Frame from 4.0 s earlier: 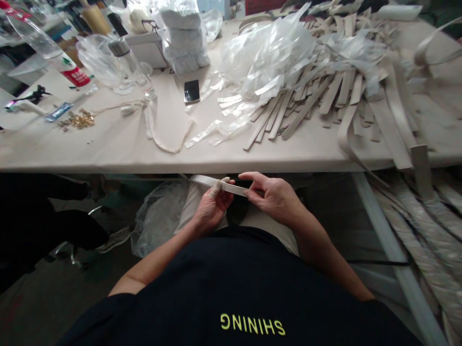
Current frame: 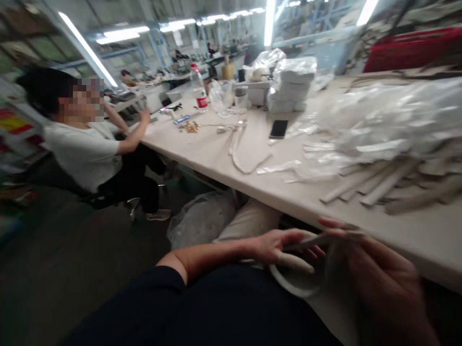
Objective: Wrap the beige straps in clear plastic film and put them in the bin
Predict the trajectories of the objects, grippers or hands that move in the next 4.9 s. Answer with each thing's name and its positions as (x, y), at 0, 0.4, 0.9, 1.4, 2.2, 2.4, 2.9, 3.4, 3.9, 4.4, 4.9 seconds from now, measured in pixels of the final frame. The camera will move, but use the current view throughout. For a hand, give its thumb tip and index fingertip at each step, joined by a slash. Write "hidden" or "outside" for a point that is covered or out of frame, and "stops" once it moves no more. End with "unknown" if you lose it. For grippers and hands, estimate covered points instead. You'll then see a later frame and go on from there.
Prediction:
beige strap in clear film: (300, 288) (304, 257) (336, 248) (355, 269) hidden hidden hidden hidden hidden hidden hidden
clear plastic film sleeve: hidden hidden hidden hidden hidden hidden (296, 167) (296, 167) (300, 165) (262, 131) (343, 156)
curved bundle of plastic film strips: (241, 167) (241, 167) (241, 167) (241, 167) (241, 167) (241, 167) (241, 167) (236, 146) (229, 157) stops
left hand: (317, 279)/(326, 258) (339, 265)/(330, 280) (344, 275)/(333, 294) (346, 221)/(333, 218) outside (370, 258)/(357, 246) (259, 175)/(254, 165) (245, 156)/(245, 154) (283, 170)/(280, 169) (245, 124)/(246, 128) (284, 178)/(274, 178)
right hand: (333, 237)/(321, 228) (340, 232)/(318, 230) (454, 236)/(402, 227) unknown

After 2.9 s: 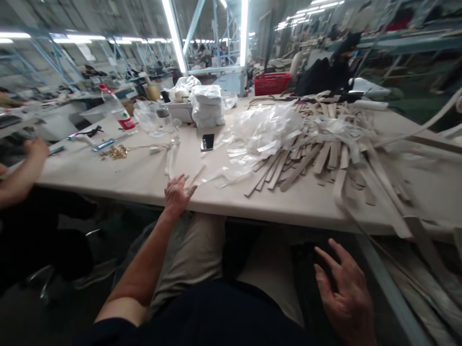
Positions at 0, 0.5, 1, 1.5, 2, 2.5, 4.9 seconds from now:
clear plastic film sleeve: (220, 175) (220, 175) (217, 172) (173, 150) (203, 169) (220, 250) hidden
curved bundle of plastic film strips: (170, 171) (167, 164) (160, 178) stops
left hand: (195, 187)/(189, 178) (179, 172)/(180, 170) (215, 177)/(213, 176) (168, 143)/(171, 147) (204, 187)/(200, 188) (211, 253)/(204, 257) unknown
right hand: (317, 265)/(315, 249) (298, 275)/(295, 259) (276, 271)/(270, 258) (273, 269)/(267, 258) (261, 254)/(259, 237) (221, 250)/(216, 250) unknown

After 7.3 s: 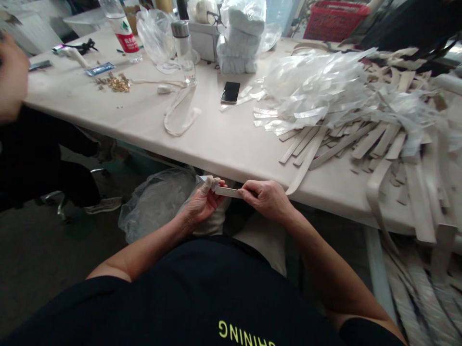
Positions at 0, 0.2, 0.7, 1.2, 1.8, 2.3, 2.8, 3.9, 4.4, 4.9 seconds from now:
beige strap: (300, 178) (299, 177) (296, 181) (291, 183) (289, 197) (241, 203) (247, 206) (246, 211) (258, 230) (245, 212)
clear plastic film sleeve: (206, 183) (206, 182) (207, 183) (211, 185) (201, 180) (216, 186) (224, 190) (234, 198) (253, 226) (234, 243)
left hand: (212, 175)/(216, 181) (215, 177)/(217, 182) (214, 180)/(216, 178) (224, 187)/(219, 190) (218, 183)/(219, 189) (231, 192)/(233, 196) (237, 193)/(237, 197) (248, 208)/(249, 212) (180, 172)/(193, 167) (258, 215)/(258, 223)
right hand: (240, 191)/(243, 197) (241, 189)/(243, 195) (236, 185)/(241, 191) (228, 187)/(234, 193) (229, 198)/(224, 186) (242, 208)/(238, 191) (258, 218)/(253, 200) (269, 232)/(257, 232) (336, 242)/(318, 239) (316, 211)/(296, 209)

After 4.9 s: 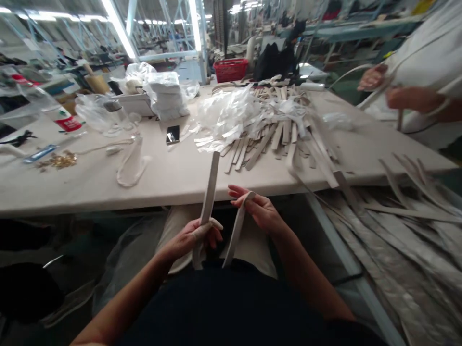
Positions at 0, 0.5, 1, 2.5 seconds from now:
beige strap: (204, 226) (235, 230) (258, 218) hidden
clear plastic film sleeve: (198, 258) (215, 256) hidden hidden
left hand: (213, 223)/(221, 231) (236, 219)/(243, 218) (248, 236)/(248, 244) (210, 224)/(213, 208)
right hand: (244, 200)/(236, 205) (253, 191)/(240, 192) (285, 194)/(270, 195) unknown

